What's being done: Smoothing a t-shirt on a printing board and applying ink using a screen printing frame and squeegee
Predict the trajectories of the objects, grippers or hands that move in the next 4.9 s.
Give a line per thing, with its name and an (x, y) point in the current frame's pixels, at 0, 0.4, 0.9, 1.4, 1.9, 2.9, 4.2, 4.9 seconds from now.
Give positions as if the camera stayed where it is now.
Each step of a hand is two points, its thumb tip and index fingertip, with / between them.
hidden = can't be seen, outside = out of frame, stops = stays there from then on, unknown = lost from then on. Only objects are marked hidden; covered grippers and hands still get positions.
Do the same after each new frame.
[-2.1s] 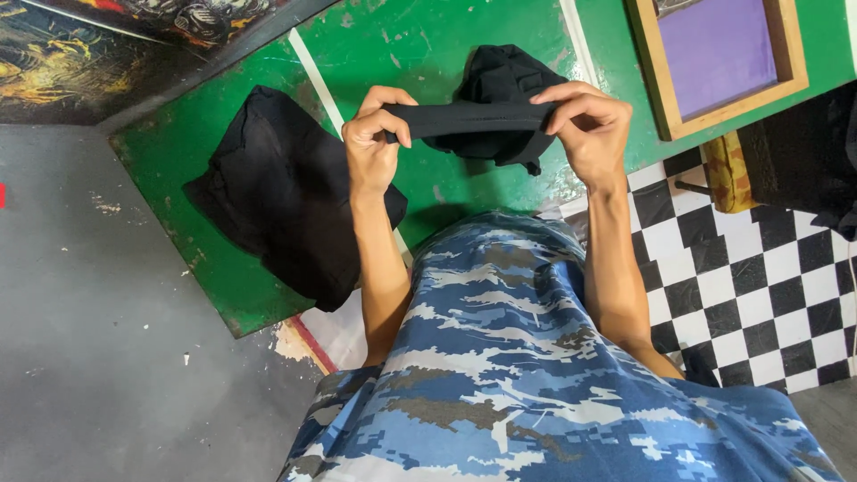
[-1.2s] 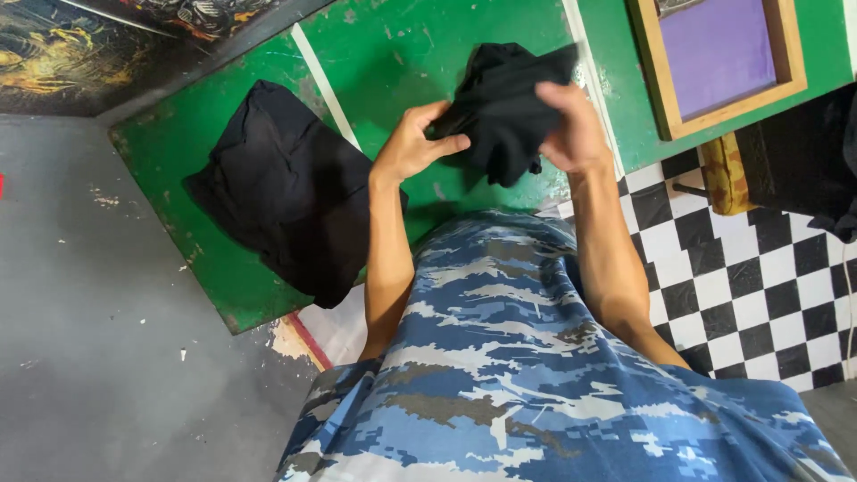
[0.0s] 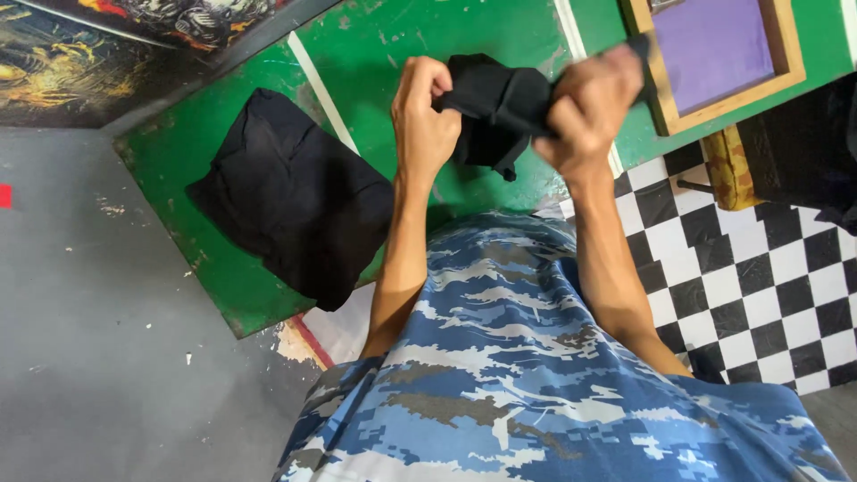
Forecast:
black t-shirt: (498, 107) (488, 97) (502, 122) (528, 115) (482, 112) (487, 112) (462, 66) (436, 77)
left hand: (446, 102)/(448, 92) (467, 105)/(460, 88) (440, 132)/(449, 121) (442, 120)/(431, 126) (408, 125)/(386, 97) (448, 113)/(439, 99) (456, 95)/(463, 86) (448, 136)/(448, 135)
right hand: (543, 120)/(563, 116) (498, 115)/(502, 97) (556, 102)/(553, 74) (616, 63)/(613, 77) (571, 108)/(569, 105) (519, 101)/(525, 92) (478, 98)/(473, 74) (469, 101)/(474, 113)

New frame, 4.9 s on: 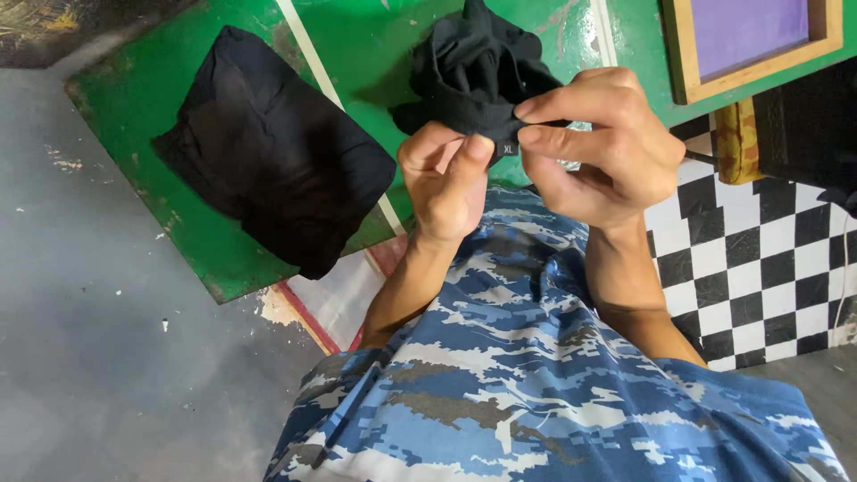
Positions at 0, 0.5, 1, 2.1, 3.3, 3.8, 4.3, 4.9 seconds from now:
black t-shirt: (477, 78) (477, 81) (493, 107) (528, 111) (524, 67) (521, 47) (521, 35) (498, 3)
left hand: (479, 145)/(478, 142) (426, 68)/(427, 59) (431, 123)/(461, 107) (493, 69)/(493, 60) unknown
right hand: (525, 121)/(532, 139) (495, 177)/(517, 166) (665, 9)/(614, 20) (582, 138)/(574, 97) outside (547, 121)/(559, 69) outside outside

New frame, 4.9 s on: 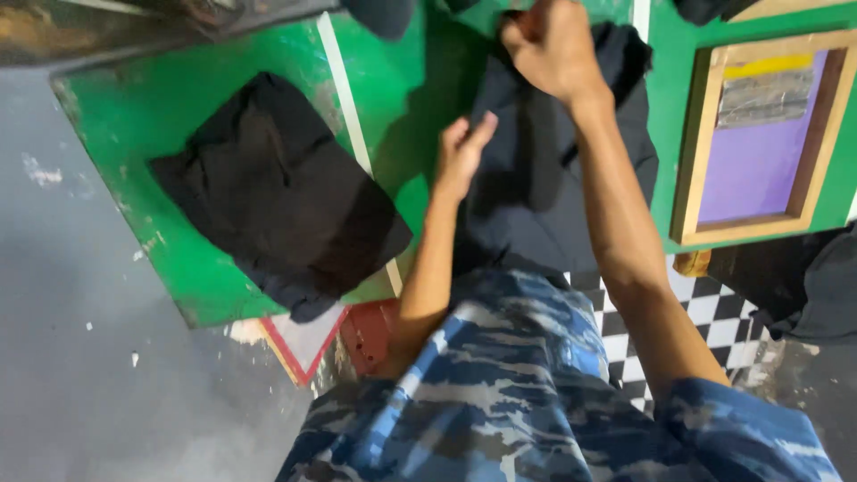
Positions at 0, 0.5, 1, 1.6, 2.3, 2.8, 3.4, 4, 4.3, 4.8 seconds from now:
black t-shirt: (549, 158) (549, 138) (518, 124) (519, 151) (525, 172) (530, 166) (516, 191) (493, 183) (476, 185) (479, 169)
left hand: (493, 120)/(491, 127) (464, 148)/(453, 151) (437, 182)/(428, 188) (429, 235)/(418, 228) (426, 251)/(421, 250) (419, 259)/(419, 251) (439, 257)/(432, 256) (387, 208)/(377, 197) (375, 123)/(359, 102) (378, 113)/(353, 88)
right hand: (518, 39)/(523, 37) (439, 92)/(432, 61) unknown

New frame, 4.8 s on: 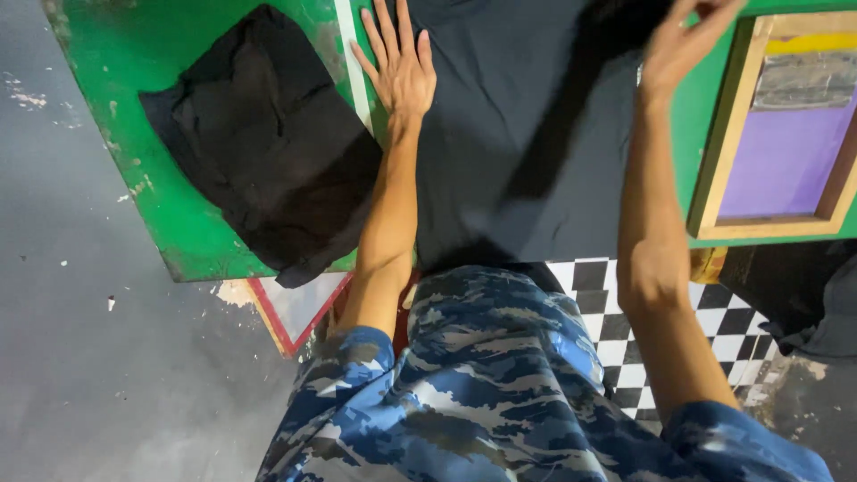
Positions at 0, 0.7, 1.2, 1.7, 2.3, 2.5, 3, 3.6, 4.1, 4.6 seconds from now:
black t-shirt: (522, 118) (510, 121) (510, 120) (497, 138) (497, 138) (497, 138) (497, 138) (520, 157) (532, 129) (537, 140)
left hand: (424, 35)/(400, 3) (422, 26)/outside (427, 21)/outside (424, 27)/outside (419, 34)/outside (441, 70)/(429, 25) (470, 108)/(466, 67) (539, 68)/(548, 37) outside outside/(615, 2)
right hand: outside (513, 23)/outside unknown

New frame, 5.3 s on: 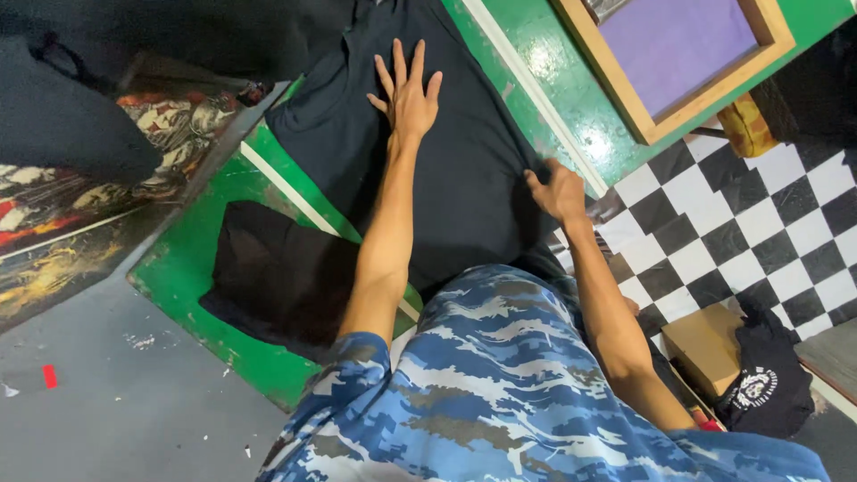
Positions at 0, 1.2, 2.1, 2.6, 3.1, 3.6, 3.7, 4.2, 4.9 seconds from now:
black t-shirt: (428, 154) (455, 121) stops
left hand: (438, 73)/(421, 42) (496, 248)/(468, 209) (456, 188)/(432, 167) (435, 155)/(417, 146) (408, 99)/(380, 85) (404, 90)/(377, 78) (405, 89)/(378, 76) (404, 84)/(375, 73) (404, 83)/(375, 69)
right hand: (527, 172)/(543, 169) (528, 231)/(527, 169) (501, 197)/(508, 150) (493, 172)/(503, 132) (450, 83)/(453, 43) (442, 70)/(453, 24) (440, 68)/(451, 25) (436, 66)/(441, 22) (440, 73)/(443, 31)

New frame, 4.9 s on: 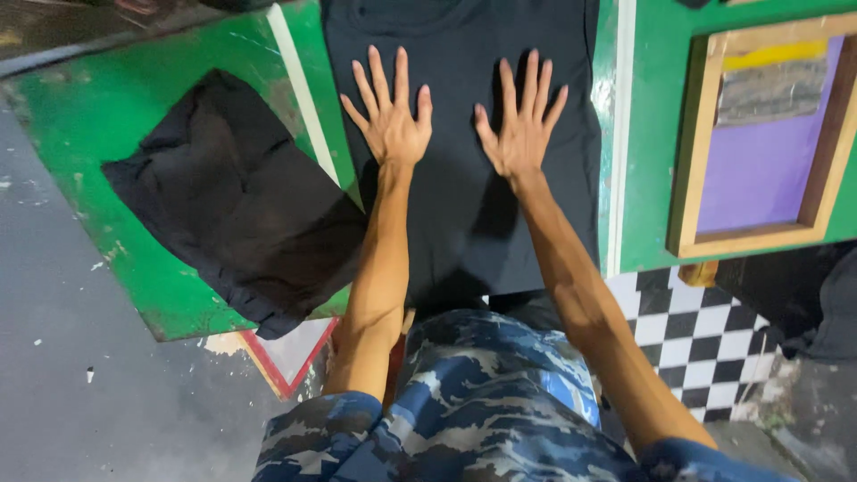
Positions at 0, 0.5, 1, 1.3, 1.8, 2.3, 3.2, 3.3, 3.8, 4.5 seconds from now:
wooden screen printing frame with purple mesh: (763, 137) (763, 137) (763, 137) (763, 137) (763, 137) (763, 137) (763, 137) (763, 137) (731, 129) (536, 183)
left hand: (426, 84)/(400, 48) (431, 120)/(412, 84) (439, 173)/(424, 140) (444, 188)/(426, 156) (448, 172)/(424, 135) (450, 170)/(426, 134) (611, 221)/(606, 198) (636, 205)/(631, 189) (654, 178)/(632, 158) (484, 245)/(455, 222)
right hand: (477, 100)/(505, 57) (483, 128)/(510, 83) (492, 187)/(519, 143) (485, 202)/(508, 158) (476, 210)/(511, 156) (482, 208)/(519, 156) (707, 217)/(729, 198) (743, 208)/(768, 188) (788, 182)/(822, 154) (600, 221)/(618, 197)

